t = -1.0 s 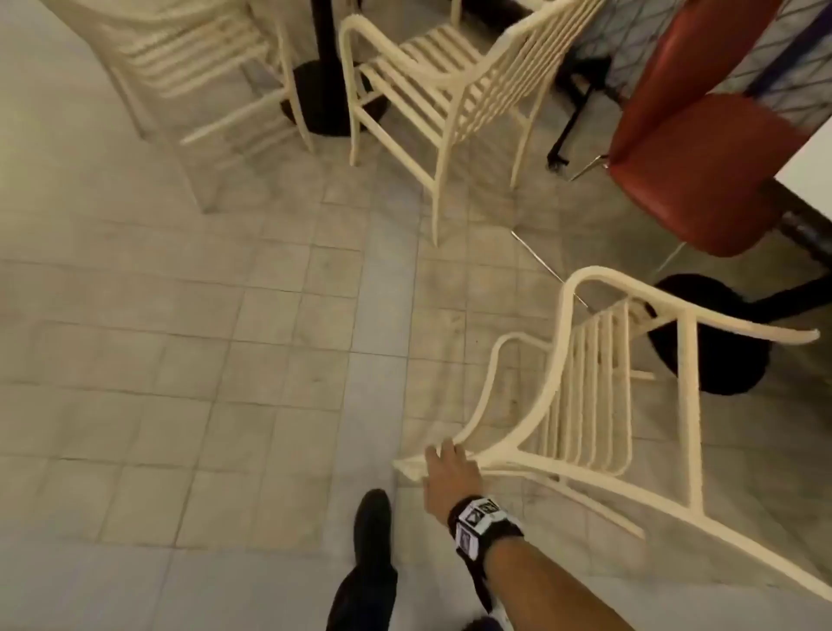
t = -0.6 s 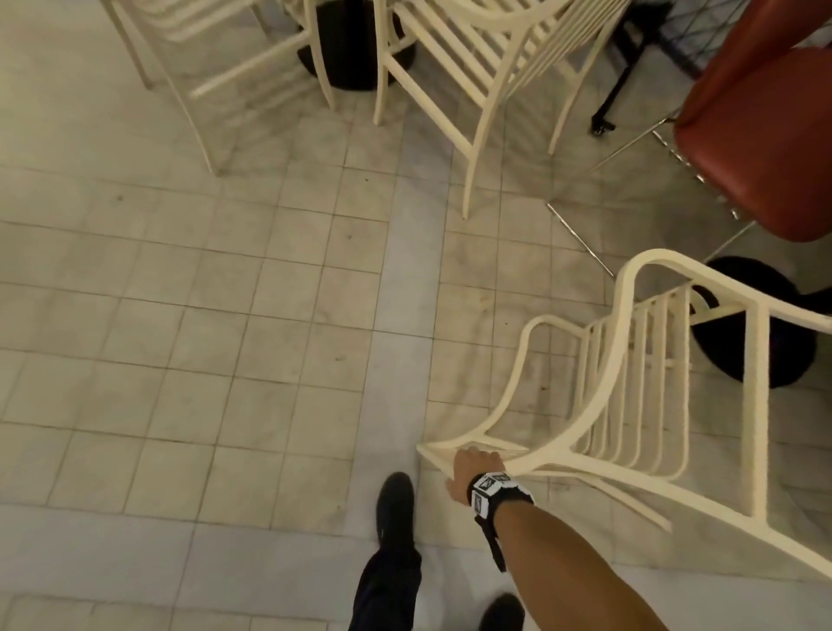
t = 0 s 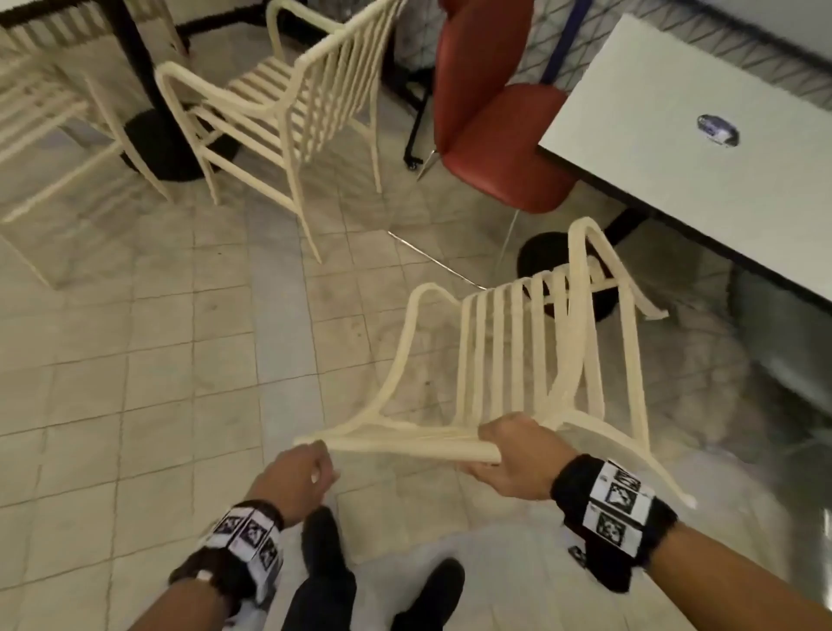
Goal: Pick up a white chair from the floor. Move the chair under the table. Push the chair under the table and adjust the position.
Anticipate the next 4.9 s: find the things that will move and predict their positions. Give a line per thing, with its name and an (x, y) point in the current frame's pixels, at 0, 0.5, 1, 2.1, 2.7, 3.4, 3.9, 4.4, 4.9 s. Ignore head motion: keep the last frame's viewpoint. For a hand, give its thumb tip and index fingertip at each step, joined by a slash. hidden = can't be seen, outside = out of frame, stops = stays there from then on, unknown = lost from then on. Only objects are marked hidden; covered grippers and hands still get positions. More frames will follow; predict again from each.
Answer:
white slatted armchair: (507, 371) (646, 435) (659, 454) (625, 446) (647, 329) (681, 278) (679, 283) (682, 297) (683, 297)
left hand: (335, 472)/(325, 479) (549, 514)/(534, 498) (612, 489)/(576, 465) (466, 417)/(445, 417) (533, 302)/(514, 308) (653, 298)/(604, 292) (639, 305)/(620, 297) (617, 316)/(608, 310) (616, 317)/(611, 309)
right hand: (459, 467)/(479, 465) (767, 543)/(770, 513) (788, 597)/(789, 597) (744, 616)/(749, 630) (786, 464)/(783, 476) (735, 361)/(732, 366) (743, 363)/(737, 363) (741, 387)/(724, 373) (746, 389)/(725, 372)

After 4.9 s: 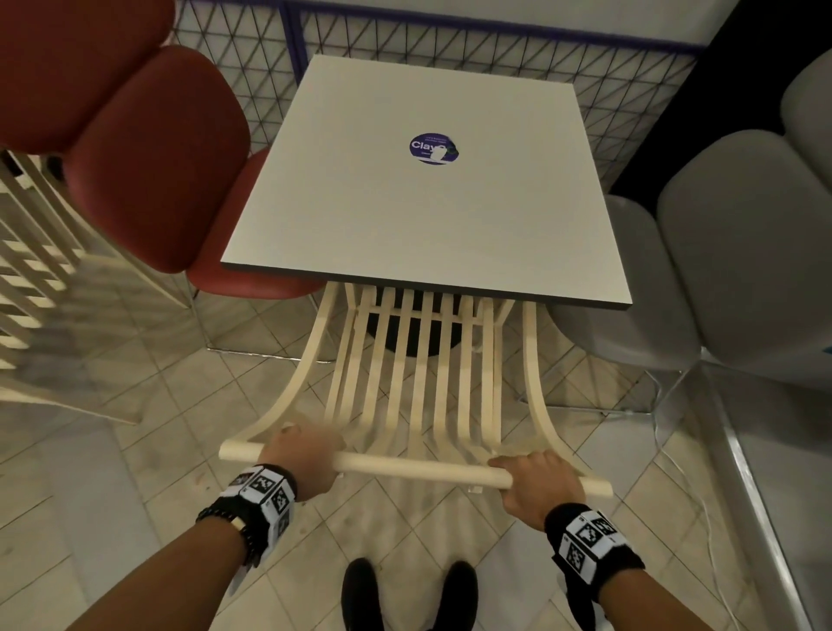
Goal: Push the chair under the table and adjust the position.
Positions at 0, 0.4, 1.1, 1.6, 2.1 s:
white slatted armchair: (416, 393) (412, 385) (414, 370) (414, 375) (409, 382)
left hand: (339, 466)/(345, 444) (336, 454)/(342, 441) (348, 430)/(349, 422) (344, 430)/(342, 423) (353, 445)/(344, 400)
right hand: (506, 485)/(490, 460) (501, 468)/(489, 451) (506, 437)/(494, 428) (501, 440)/(491, 431) (495, 479)/(513, 422)

